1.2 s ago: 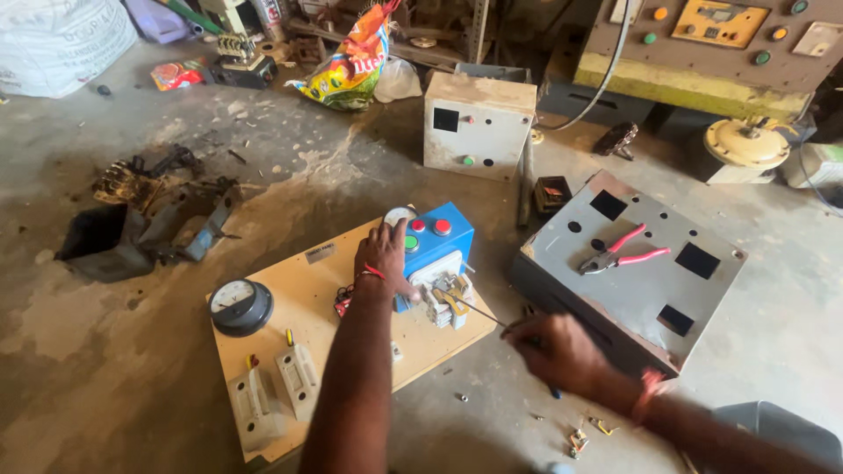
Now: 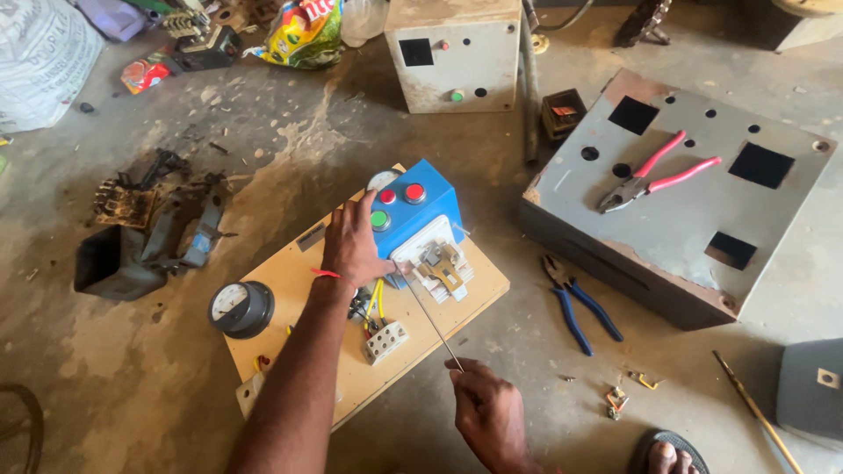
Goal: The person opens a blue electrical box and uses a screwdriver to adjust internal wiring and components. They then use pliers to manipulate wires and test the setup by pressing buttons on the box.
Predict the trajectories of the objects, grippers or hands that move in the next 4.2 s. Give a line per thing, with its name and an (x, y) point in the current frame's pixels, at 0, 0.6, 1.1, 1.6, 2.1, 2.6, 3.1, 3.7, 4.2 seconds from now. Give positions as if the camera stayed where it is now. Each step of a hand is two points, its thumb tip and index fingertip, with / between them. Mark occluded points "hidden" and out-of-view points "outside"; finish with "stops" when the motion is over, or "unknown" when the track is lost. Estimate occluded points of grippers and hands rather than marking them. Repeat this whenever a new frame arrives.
green-handled screwdriver: (447, 346) (447, 346) (455, 343) (466, 329) (468, 329) (470, 326) (465, 333) (459, 334) (458, 335)
right hand: (459, 379)/(455, 377) (456, 376)/(451, 373) (472, 382)/(465, 386) (482, 343)/(485, 352) (476, 345)/(480, 368) (483, 344)/(486, 347) (490, 349)/(493, 349) (500, 346)/(494, 346) (498, 341)/(503, 353)

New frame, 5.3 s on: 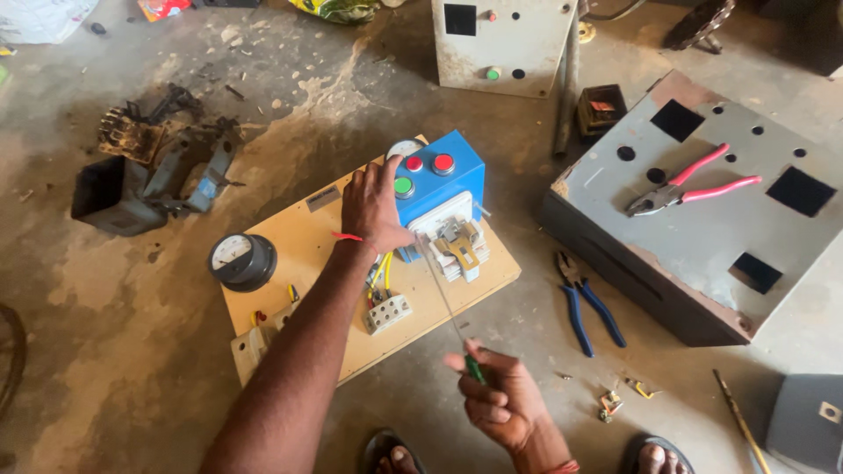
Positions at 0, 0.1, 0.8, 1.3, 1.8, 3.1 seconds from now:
green-handled screwdriver: (456, 324) (468, 320) (482, 309) (466, 321) (467, 323) (485, 314)
right hand: (487, 330)/(489, 342) (484, 335)/(489, 345) (503, 333)/(507, 343) (482, 336)/(493, 348) (471, 345)/(477, 374) (513, 332)/(512, 338)

